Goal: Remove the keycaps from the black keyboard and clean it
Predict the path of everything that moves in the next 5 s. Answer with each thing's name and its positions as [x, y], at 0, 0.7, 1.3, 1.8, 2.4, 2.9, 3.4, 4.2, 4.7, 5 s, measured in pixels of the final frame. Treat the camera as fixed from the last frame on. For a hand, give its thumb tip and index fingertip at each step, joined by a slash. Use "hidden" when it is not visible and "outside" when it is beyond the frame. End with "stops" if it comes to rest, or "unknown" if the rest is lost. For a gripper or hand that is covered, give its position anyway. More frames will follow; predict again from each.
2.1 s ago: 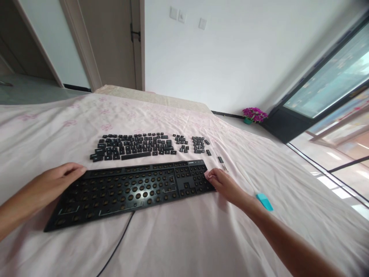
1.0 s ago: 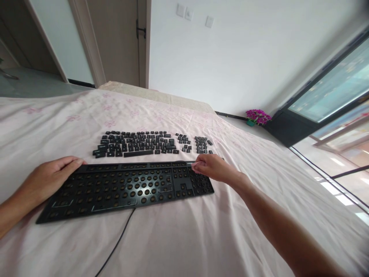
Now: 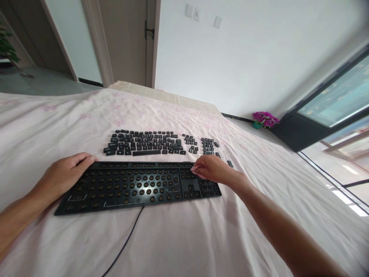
black keyboard: [143, 185] [143, 183] [144, 183] [151, 182] [152, 181] [145, 182] [150, 184] [153, 184] [154, 183] [152, 181]
pink cleaning cloth: [194, 168] [184, 162] [186, 163] [188, 162] [147, 165] [137, 170] [113, 167] [95, 164] [94, 172] [126, 173]
left hand: [94, 160]/[95, 161] [95, 159]/[95, 163] [95, 159]/[95, 163] [94, 158]/[95, 164] [93, 157]/[95, 164] [83, 149]/[91, 155] [104, 156]/[111, 155] [93, 156]/[97, 159] [95, 158]/[99, 161] [94, 158]/[98, 161]
right hand: [194, 169]/[197, 175] [186, 161]/[184, 164] [185, 162]/[194, 172] [187, 162]/[186, 165] [152, 165]/[147, 169] [136, 158]/[138, 166] [105, 155]/[109, 159] [97, 164]/[96, 166] [95, 171]/[96, 174] [131, 170]/[127, 176]

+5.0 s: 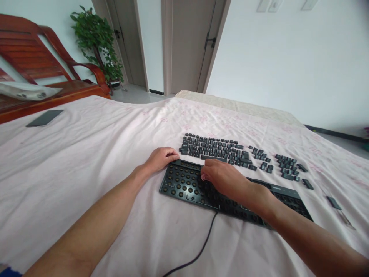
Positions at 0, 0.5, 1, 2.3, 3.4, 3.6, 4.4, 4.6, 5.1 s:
pink cleaning cloth: [204, 177] [180, 177] [227, 191] [196, 191] [215, 215] [219, 188] [232, 193] [231, 196] [178, 191]
right hand: [208, 175]/[205, 180] [184, 175]/[181, 179] [229, 187]/[224, 194] [192, 176]/[194, 183] [208, 191]/[211, 200] [215, 174]/[217, 182] [225, 179]/[228, 189] [227, 182]/[229, 191] [182, 191]/[179, 194]

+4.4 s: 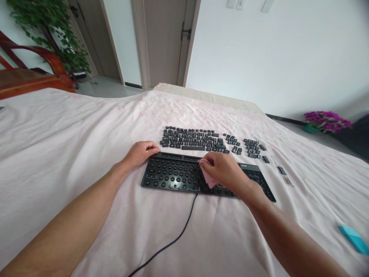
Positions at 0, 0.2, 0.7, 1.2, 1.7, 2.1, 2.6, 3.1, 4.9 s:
black keyboard: [205, 175] [205, 176] [208, 178] [204, 175] [199, 176] [198, 176] [192, 176] [190, 176] hidden
pink cleaning cloth: [208, 174] [207, 177] [160, 181] [203, 188] [231, 190] [226, 196] [241, 190] [240, 192] [319, 215]
right hand: [201, 163]/[205, 171] [203, 166]/[206, 174] [163, 180]/[161, 183] [206, 185]/[203, 191] [234, 187]/[231, 193] [231, 193]/[227, 199] [246, 189]/[242, 194] [247, 191]/[242, 195] [318, 202]/[310, 204]

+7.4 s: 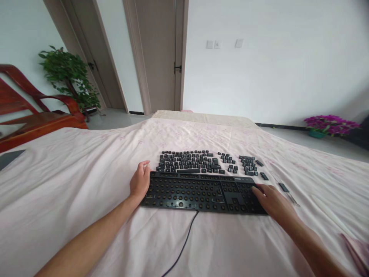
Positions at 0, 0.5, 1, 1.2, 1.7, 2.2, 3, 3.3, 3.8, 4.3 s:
small black keycap: hidden [163, 152] [163, 152] [163, 152] [163, 151] [162, 147] [160, 159] [159, 161] [161, 167] [152, 172]
left hand: [148, 166]/[149, 163] [148, 159]/[150, 157] [147, 158]/[149, 156] [147, 159]/[149, 157] [146, 157]/[149, 154] [147, 155]/[148, 153] [159, 160]/[159, 158] [160, 162]/[160, 161] [150, 159]/[152, 160] [149, 163]/[152, 163]
right hand: [253, 187]/[254, 187] [256, 191]/[256, 189] [243, 171]/[241, 170] [199, 155]/[197, 157] [163, 149]/[163, 148] [159, 148]/[159, 149] [160, 157]/[163, 159] [160, 160]/[162, 162] [161, 168]/[160, 167] [154, 172]/[152, 172]

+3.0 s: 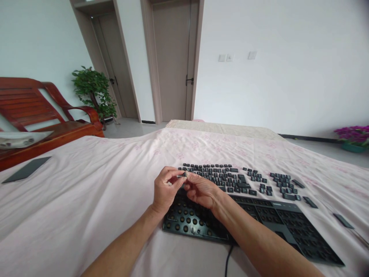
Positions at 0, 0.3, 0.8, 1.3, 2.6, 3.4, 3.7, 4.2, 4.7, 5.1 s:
small black keycap: [184, 175] [184, 178] [185, 184] [172, 189] hidden [173, 189] stops
small black keycap: hidden hidden [184, 164] [184, 164] [184, 164] [183, 163] [180, 162] [175, 172] [178, 175] [186, 185]
left hand: [184, 177]/[183, 173] [184, 179]/[184, 177] [170, 174]/[172, 174] [168, 177]/[170, 178] [169, 180]/[172, 179] [170, 179]/[172, 179] [169, 176]/[171, 175] [176, 175]/[175, 171] [177, 177]/[177, 174] [174, 177]/[176, 175]
right hand: [184, 173]/[186, 175] [185, 176]/[186, 178] [185, 185]/[183, 184] [174, 188]/[172, 188] [170, 201]/[170, 193] [183, 163]/[182, 162] [179, 162]/[177, 162] [175, 171]/[179, 174] [178, 176]/[181, 175] [186, 186]/[188, 183]

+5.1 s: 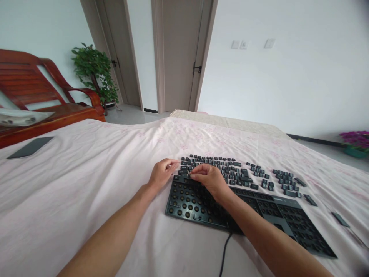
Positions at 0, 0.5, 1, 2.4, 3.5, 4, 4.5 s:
small black keycap: [190, 175] [187, 179] [184, 179] [185, 181] [185, 181] [185, 181] hidden
small black keycap: hidden hidden hidden hidden [252, 171] [232, 180] [202, 179]
left hand: [179, 165]/[180, 164] [177, 168]/[176, 173] [177, 169]/[177, 172] [176, 169]/[178, 171] [176, 169]/[174, 178] [186, 170]/[187, 172] [201, 182]/[201, 176]
right hand: [190, 175]/[193, 173] [190, 178]/[187, 178] [188, 180]/[187, 185] [198, 152]/[196, 152] [251, 173]/[250, 172] [235, 180]/[234, 178] [204, 179]/[207, 184]

